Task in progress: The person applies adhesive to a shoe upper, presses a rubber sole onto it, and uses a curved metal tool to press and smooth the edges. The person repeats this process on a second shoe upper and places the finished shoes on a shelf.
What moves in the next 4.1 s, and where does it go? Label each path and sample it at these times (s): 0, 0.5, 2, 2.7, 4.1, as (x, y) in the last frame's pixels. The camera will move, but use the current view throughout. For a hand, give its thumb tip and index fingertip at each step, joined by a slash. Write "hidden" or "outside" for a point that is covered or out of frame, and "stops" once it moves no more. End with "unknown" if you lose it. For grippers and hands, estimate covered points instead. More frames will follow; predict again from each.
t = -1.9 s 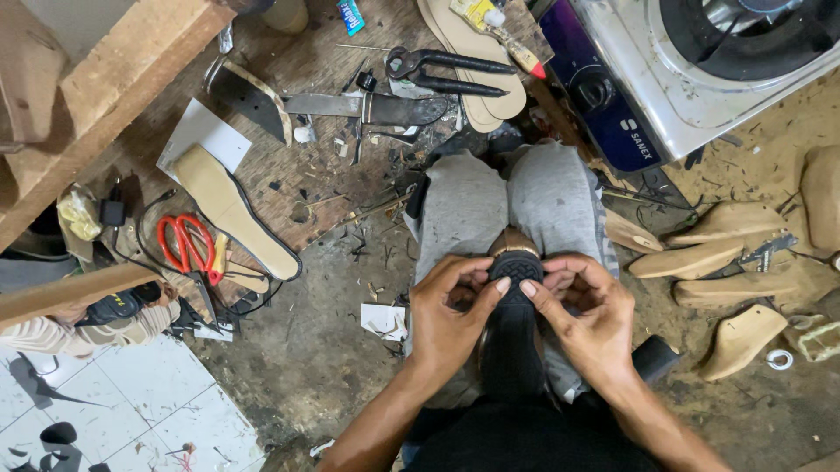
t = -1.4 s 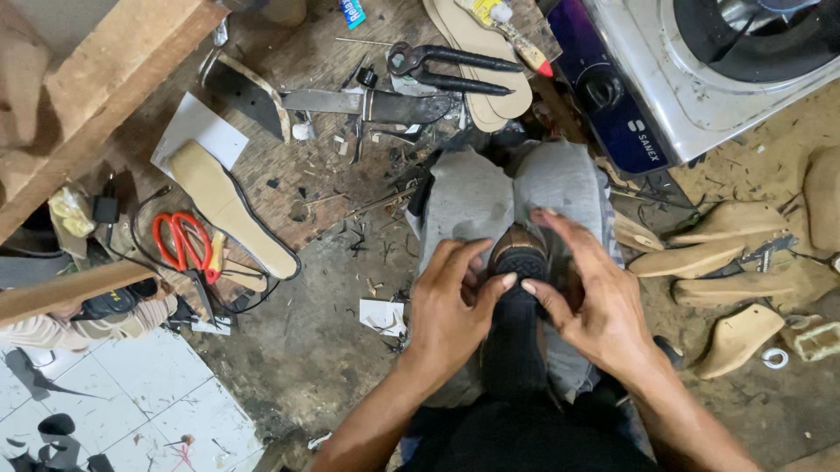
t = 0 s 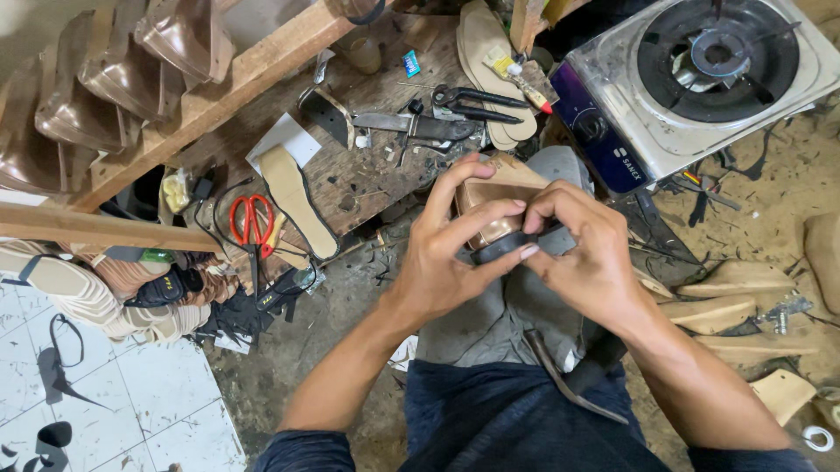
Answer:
bronze shoe with black rubber sole on a wooden last: (505, 210) (478, 217) (497, 199) (489, 205) (499, 210)
left hand: (523, 254)/(516, 206) (479, 247)/(465, 203) (492, 231)/(470, 197) (529, 222)/(524, 177) (558, 217)/(552, 185)
right hand: (528, 247)/(538, 225) (493, 250)/(510, 214) (511, 226)/(519, 209) (548, 221)/(556, 197) (572, 217)/(571, 191)

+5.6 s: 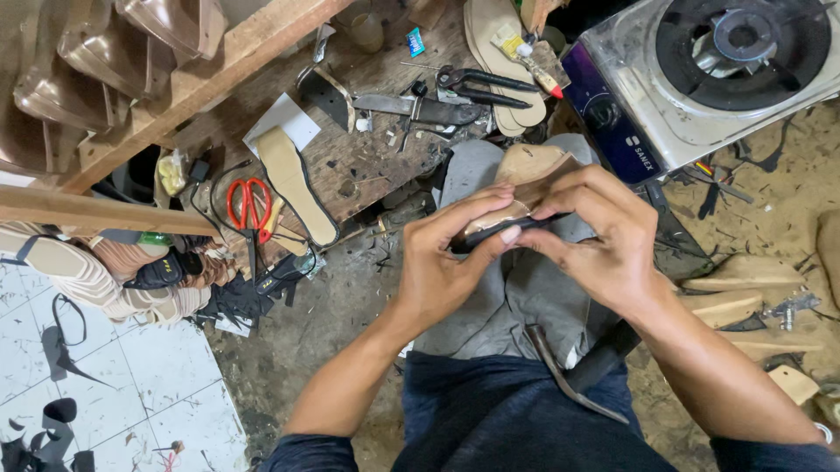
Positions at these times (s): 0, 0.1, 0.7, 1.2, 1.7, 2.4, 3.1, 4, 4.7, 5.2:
left hand: (514, 235)/(510, 196) (503, 237)/(499, 195) (497, 242)/(489, 211) (480, 250)/(473, 204) (495, 238)/(490, 208) (537, 236)/(526, 224) (542, 231)/(534, 218) (570, 230)/(552, 215) (542, 236)/(532, 230) (527, 241)/(525, 214)
right hand: (523, 236)/(549, 209) (524, 236)/(546, 208) (513, 237)/(530, 219) (512, 238)/(521, 219) (514, 237)/(524, 225) (578, 238)/(572, 190) (580, 240)/(601, 210) (581, 232)/(594, 185) (570, 239)/(581, 218) (553, 244)/(554, 198)

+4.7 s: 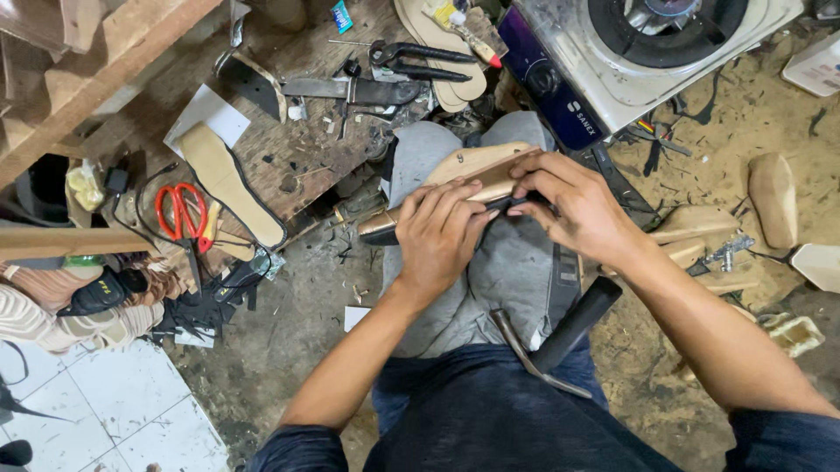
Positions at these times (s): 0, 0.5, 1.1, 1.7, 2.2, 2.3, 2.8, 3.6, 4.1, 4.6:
bronze shoe with black rubber sole on a wooden last: (459, 190) (461, 189) (466, 187) (465, 189) (450, 191) (448, 193) (446, 191) (435, 226) (460, 267) (471, 275)
left hand: (488, 214)/(478, 210) (474, 221)/(469, 194) (458, 226)/(450, 216) (457, 222)/(447, 185) (436, 222)/(427, 190) (429, 223)/(423, 188) (409, 208)/(409, 180) (434, 220)/(409, 182) (457, 259)/(439, 232) (470, 266)/(454, 236)
right hand: (517, 214)/(524, 193) (500, 221)/(496, 175) (480, 213)/(489, 186) (468, 221)/(466, 184) (469, 218)/(460, 179) (471, 218)/(458, 179) (494, 224)/(451, 155) (464, 240)/(458, 198) (472, 248)/(460, 222) (477, 231)/(464, 224)

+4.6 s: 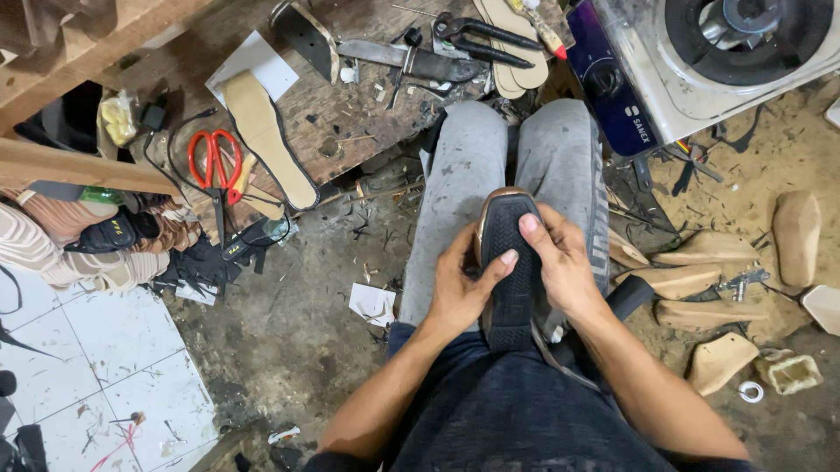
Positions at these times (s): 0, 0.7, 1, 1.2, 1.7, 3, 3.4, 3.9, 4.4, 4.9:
bronze shoe with black rubber sole on a wooden last: (509, 266) (509, 270) (509, 266) (514, 254) outside (619, 161) (510, 225) (500, 271) (500, 277) (504, 278)
curved metal hammer tool with black handle: (597, 328) (597, 328) (597, 328) (597, 328) (597, 328) (597, 328) (592, 337) (666, 327) (615, 267) (621, 246)
left hand: (512, 257)/(497, 225) (500, 247)/(497, 224) (495, 238)/(496, 226) (490, 212)/(502, 195) (477, 203)/(485, 177) (511, 152)/(521, 107) (480, 183)/(479, 95) (523, 230)/(520, 178) (514, 160)/(548, 185) (514, 160)/(548, 199)
right hand: (524, 222)/(507, 214) (508, 234)/(505, 211) (547, 242)/(529, 210) (547, 274)/(522, 242) outside (626, 192)/(575, 178) (607, 358)/(555, 335) (625, 314)/(643, 292) (592, 256)/(572, 243) (577, 263)/(568, 243)

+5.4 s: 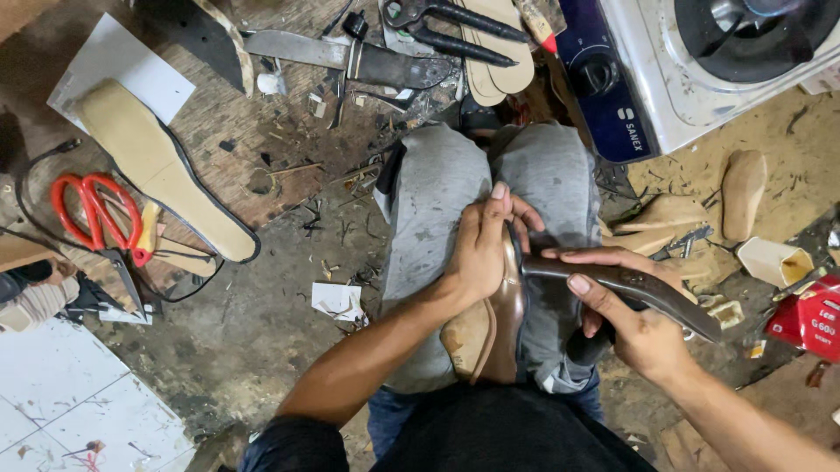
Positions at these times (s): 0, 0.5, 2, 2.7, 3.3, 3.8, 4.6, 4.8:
bronze shoe with black rubber sole on a wooden last: (490, 308) (493, 312) (544, 349) (545, 357) (528, 336) (498, 311) (502, 265) (502, 260)
curved metal hammer tool with black handle: (614, 291) (625, 262) (721, 458) outside outside (641, 428) (644, 424) (647, 421)
left hand: (495, 189)/(535, 227) (501, 194)/(537, 234) (639, 326)/(663, 324) (636, 363)/(648, 359) (622, 366)/(634, 359) (497, 325)/(421, 282) (524, 302)/(498, 269) (525, 301)/(498, 268)
right hand: (577, 279)/(569, 262) (564, 265)/(561, 233) (651, 426)/(650, 385) (645, 435)/(655, 404) (652, 439)/(645, 398) (595, 409)/(590, 376) (599, 400)/(595, 373) (604, 397)/(604, 372)

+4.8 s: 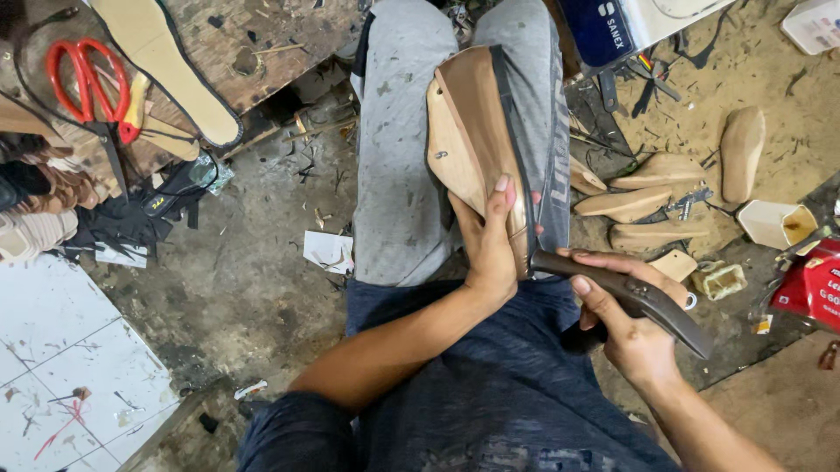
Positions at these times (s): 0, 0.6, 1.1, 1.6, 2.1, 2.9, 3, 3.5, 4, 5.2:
bronze shoe with black rubber sole on a wooden last: (480, 151) (488, 153) (488, 163) (487, 164) (472, 171) outside outside outside outside (447, 119)
curved metal hammer tool with black handle: (619, 291) (618, 255) (615, 200) (601, 139) (599, 181) (554, 280) (551, 279) (550, 274) (550, 274) (549, 286)
left hand: (501, 186)/(478, 167) (509, 199)/(465, 169) (515, 212)/(469, 179) (516, 209)/(483, 173) (465, 192)/(475, 182) (539, 270)/(547, 246) (540, 293)/(537, 270) (454, 202)/(459, 189) (431, 185)/(441, 172) (416, 46)/outside
right hand: (579, 281)/(580, 261) (577, 238)/(575, 221) (573, 201)/(568, 189) (561, 145)/(558, 135) (555, 188)/(557, 158) (790, 37)/outside outside outside outside (557, 309)/(525, 287)

